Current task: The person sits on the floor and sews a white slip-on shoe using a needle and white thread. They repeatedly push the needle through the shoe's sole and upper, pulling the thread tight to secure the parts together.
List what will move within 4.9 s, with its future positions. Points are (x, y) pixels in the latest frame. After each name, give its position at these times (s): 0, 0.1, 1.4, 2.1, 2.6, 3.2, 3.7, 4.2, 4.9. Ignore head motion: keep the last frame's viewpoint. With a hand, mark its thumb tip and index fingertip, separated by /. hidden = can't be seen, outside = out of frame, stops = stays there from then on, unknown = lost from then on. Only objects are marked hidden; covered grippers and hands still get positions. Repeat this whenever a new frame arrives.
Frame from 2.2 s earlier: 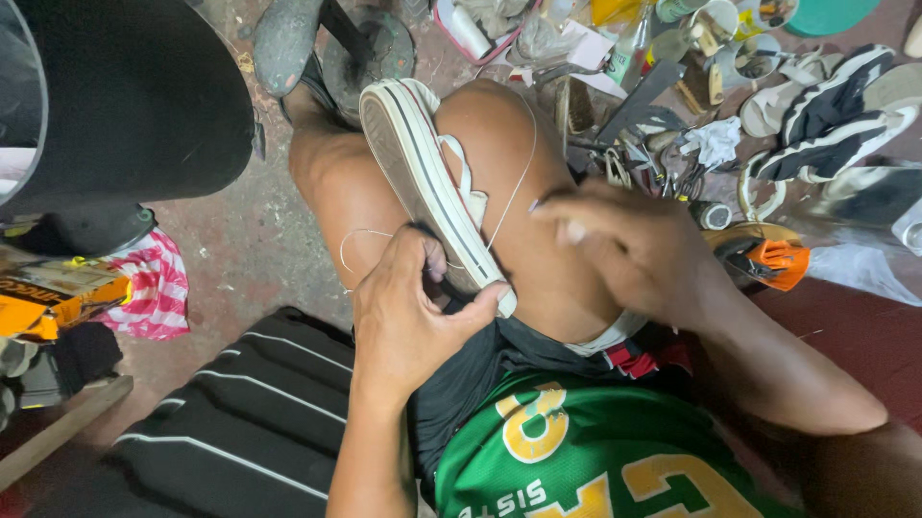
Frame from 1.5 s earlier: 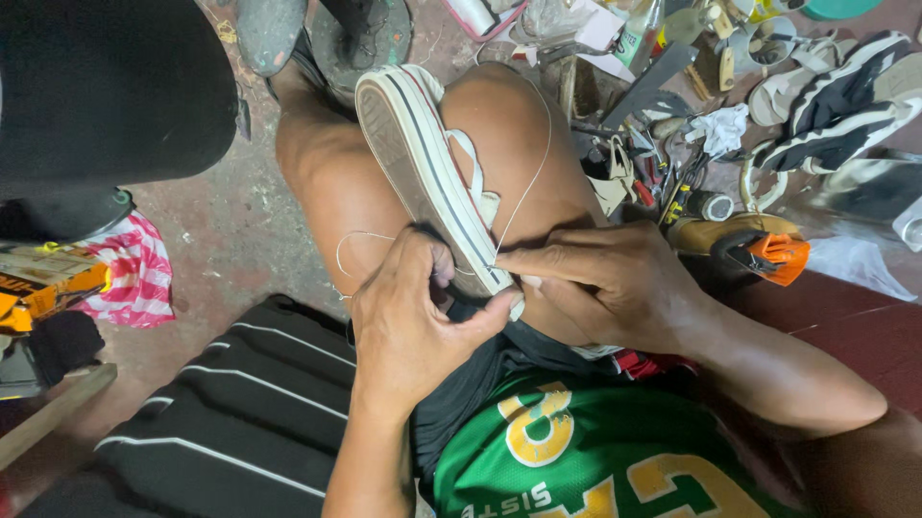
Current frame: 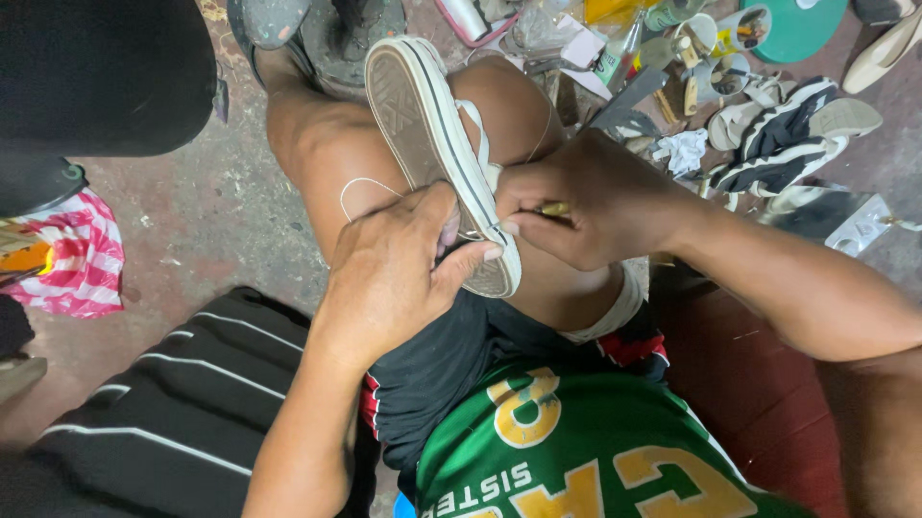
white sandal with brown sole: (439, 165) (440, 166) (445, 172) (439, 161) (429, 157) (424, 161) (453, 165) (432, 150) (429, 138)
wooden-handled sewing awl: (545, 211) (540, 214) (526, 224) (522, 222) (532, 213) (590, 228) (544, 230) (553, 229) (564, 228)
white thread: (468, 237) (469, 238) (468, 239) (474, 238) (465, 231) (527, 227) (500, 229) (499, 221) (499, 212)
left hand: (496, 249)/(456, 213) (496, 248)/(453, 216) (439, 234)/(449, 231) (452, 243)/(436, 220) (492, 238)/(434, 203) (514, 248)/(501, 223) (454, 266)/(452, 223) (496, 273)/(447, 189) (519, 250)/(448, 142)
right hand: (514, 228)/(515, 218) (511, 229)/(524, 219) (520, 233)/(523, 220) (504, 248)/(529, 218) (528, 215)/(574, 195) (554, 248)/(594, 217) (527, 254)/(527, 234) (498, 257)/(489, 245) (594, 220)/(576, 196)

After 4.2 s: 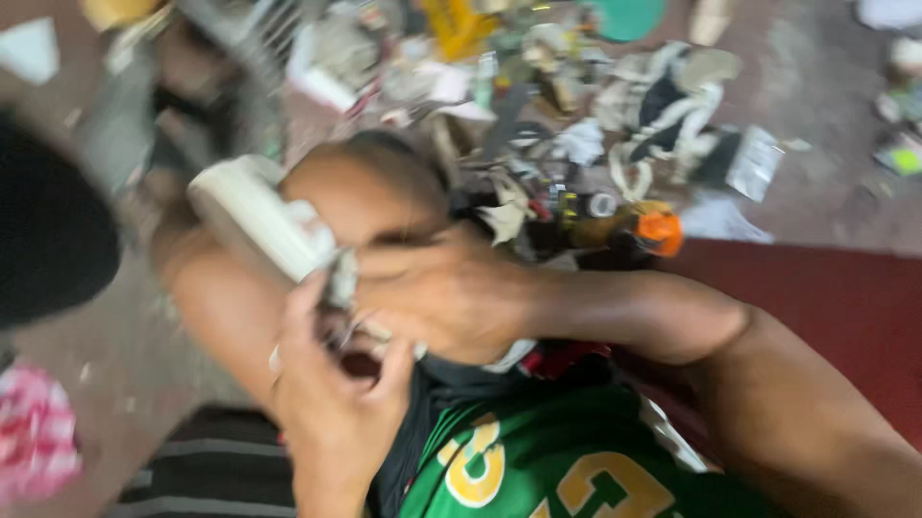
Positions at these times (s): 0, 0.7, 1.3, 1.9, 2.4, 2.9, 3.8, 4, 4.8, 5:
white sandal with brown sole: (295, 248) (278, 244) (299, 243) (290, 244) (292, 253) (297, 255) (295, 267) (288, 279) (293, 280) (295, 267)
wooden-handled sewing awl: (440, 278) (457, 270) (404, 273) (389, 286) (388, 286) hidden hidden hidden hidden (420, 306)
white thread: (388, 287) (394, 273) (343, 296) (335, 304) (295, 316) (349, 312) hidden hidden (342, 332) (360, 305)
left hand: (401, 335)/(323, 277) (402, 315)/(292, 246) (328, 327)/(295, 319) (320, 325)/(275, 354) (193, 362)/(132, 349) (341, 322)/(308, 371) (343, 338)/(304, 357) (332, 355)/(304, 371) (361, 359)/(282, 371) (386, 336)/(305, 335)
right hand: (391, 325)/(380, 315) (481, 254)/(455, 240) (387, 322)/(361, 263) (362, 314)/(337, 278) (361, 327)/(330, 245) (381, 367)/(338, 252) (374, 287)/(372, 307) (313, 367)/(335, 363) (453, 274)/(425, 256) (420, 316)/(377, 300)

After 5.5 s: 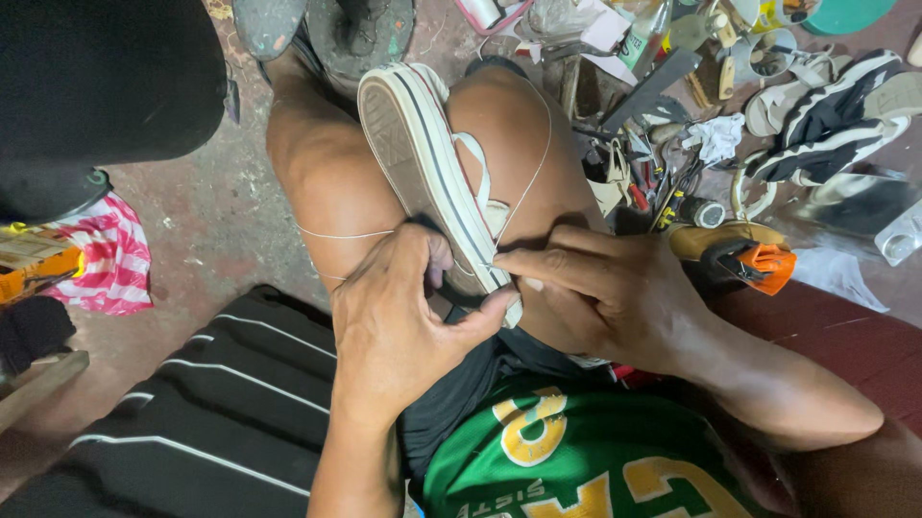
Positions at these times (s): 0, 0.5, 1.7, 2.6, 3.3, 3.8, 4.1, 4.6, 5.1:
wooden-handled sewing awl: (547, 273) (545, 268) (542, 223) (545, 220) (528, 244) (519, 249) (516, 245) (547, 223) (645, 237)
white thread: (490, 250) (487, 250) (460, 252) (426, 259) (468, 265) (471, 260) (479, 260) (471, 269) (528, 238)
left hand: (507, 298)/(436, 268) (505, 295)/(436, 262) (475, 270)/(430, 234) (436, 294)/(373, 247) (427, 255)/(441, 246) (454, 265)/(454, 261) (458, 268)/(454, 260) (500, 277)/(439, 238) (522, 288)/(458, 239)
right hand: (544, 283)/(506, 253) (555, 290)/(510, 251) (527, 236)/(496, 230) (520, 245)/(528, 237) (518, 256)/(520, 239) (514, 262)/(513, 244) (522, 264)/(539, 245) (514, 255)/(577, 219) (585, 247)/(646, 218)

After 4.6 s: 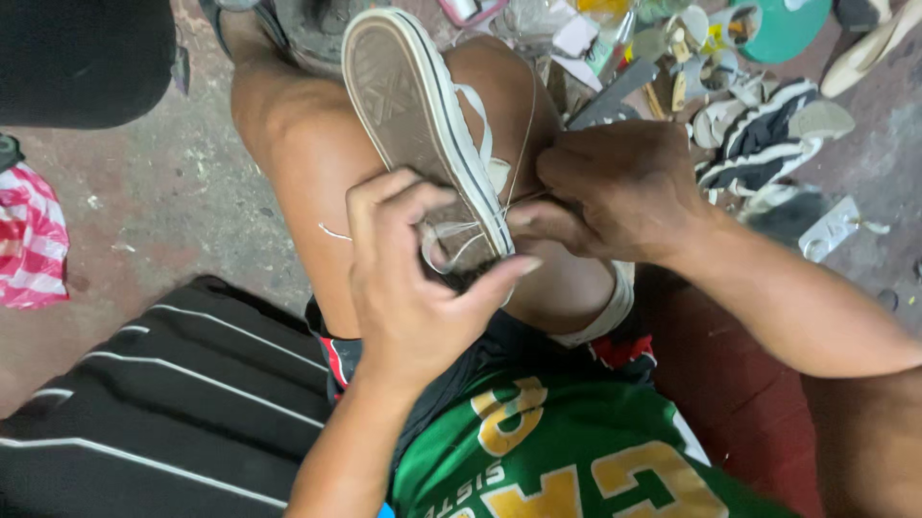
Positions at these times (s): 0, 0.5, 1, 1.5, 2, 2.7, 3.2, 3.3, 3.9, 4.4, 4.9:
white sandal with brown sole: (428, 147) (431, 152) (462, 153) (449, 169) (441, 149) (451, 143) (437, 163) (436, 160) (452, 148) (442, 156) (450, 155)
wooden-handled sewing awl: (545, 196) (640, 212) (602, 216) (568, 219) hidden hidden (543, 233) (530, 227) (552, 205) (539, 211) (543, 219)
white thread: (468, 237) (525, 210) (526, 208) (500, 241) (476, 226) (496, 210) (474, 224) (471, 219) (489, 202) (474, 207) (483, 211)
left hand: (499, 244)/(441, 197) (521, 255)/(465, 192) (534, 244)/(532, 232) (444, 257)/(435, 199) (534, 274)/(487, 161) (538, 284)/(454, 153) (445, 268)/(415, 225) (435, 262)/(418, 251) (435, 272)/(405, 234) (347, 245)/(350, 232) (449, 225)/(436, 212)
right hand: (510, 228)/(573, 193) (582, 220)/(640, 194) (553, 270)/(583, 222) (539, 251)/(540, 207) (528, 242)/(526, 229) (586, 229)/(578, 201) (502, 281)/(496, 200) (478, 266)/(482, 194) (498, 247)/(506, 171) (493, 246)/(497, 178) (493, 251)/(498, 186)

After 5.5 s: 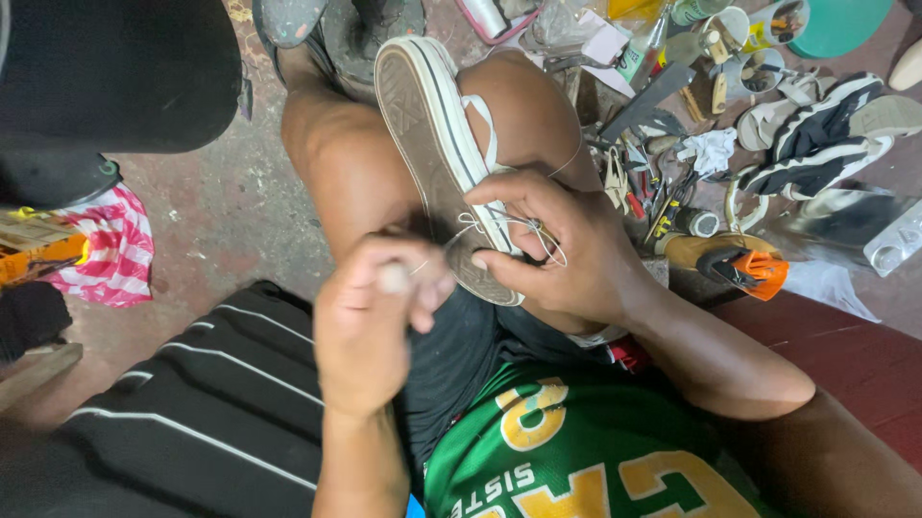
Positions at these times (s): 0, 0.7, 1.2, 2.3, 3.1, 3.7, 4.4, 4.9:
white sandal with brown sole: (447, 168) (445, 182) (459, 186) (461, 185) (453, 174) (462, 174) (454, 172) (449, 174)
wooden-handled sewing awl: (530, 226) (524, 240) hidden hidden (708, 229) hidden hidden hidden
white thread: (473, 223) (423, 227) (470, 246) (508, 197) (569, 234) (479, 248) (474, 243) (472, 238)
left hand: (404, 260)/(417, 264) (338, 255)/(299, 227) (455, 253)/(424, 286) (486, 265)/(431, 274) (515, 266)/(453, 235) (522, 278)/(459, 246) (518, 276)/(455, 244) (504, 267)/(455, 236)
right hand: (481, 262)/(477, 198) (480, 269)/(473, 206) (503, 327)/(512, 179) (520, 242)/(526, 262) (685, 201)/(668, 218) (570, 272)/(534, 247) (560, 268)/(514, 230) (569, 290)/(517, 228)

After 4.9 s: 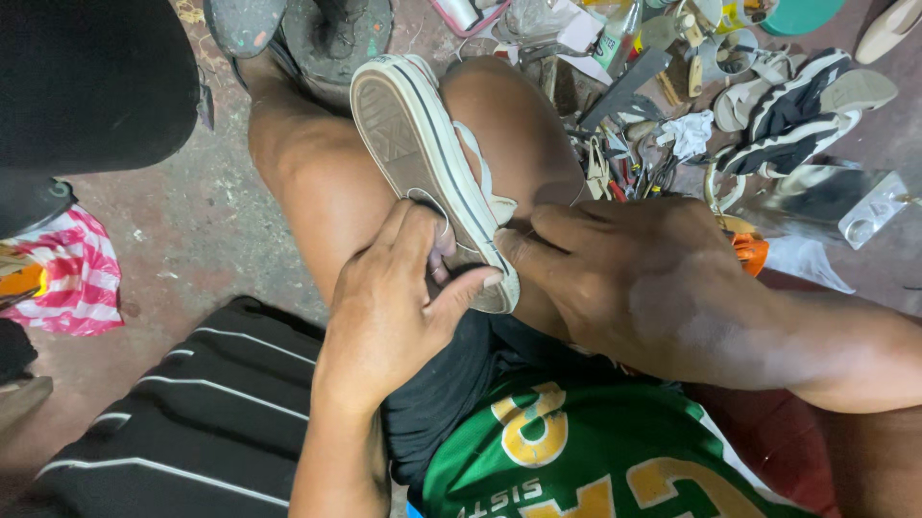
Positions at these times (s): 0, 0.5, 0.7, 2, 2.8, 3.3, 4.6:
white sandal with brown sole: (432, 180) (424, 185) (419, 183) (468, 160) (498, 159) (479, 167) (421, 177)
wooden-handled sewing awl: hidden (565, 214) (541, 201) (593, 182) (634, 189) (608, 208) (497, 226)
white thread: (461, 246) (459, 236) (456, 235) (407, 244) (493, 231) (465, 267) (459, 238)
left hand: (495, 275)/(442, 245) (490, 257)/(433, 229) (487, 252)/(431, 225) (274, 257)/(219, 239) (457, 277)/(420, 203) (332, 295)/(366, 307) (435, 250)/(421, 231)
right hand: (565, 298)/(508, 236) (533, 218)/(506, 216) (524, 214)/(502, 212) (553, 192)/(566, 193) (583, 202)/(595, 203) (569, 215)/(568, 212) (491, 250)/(526, 224)

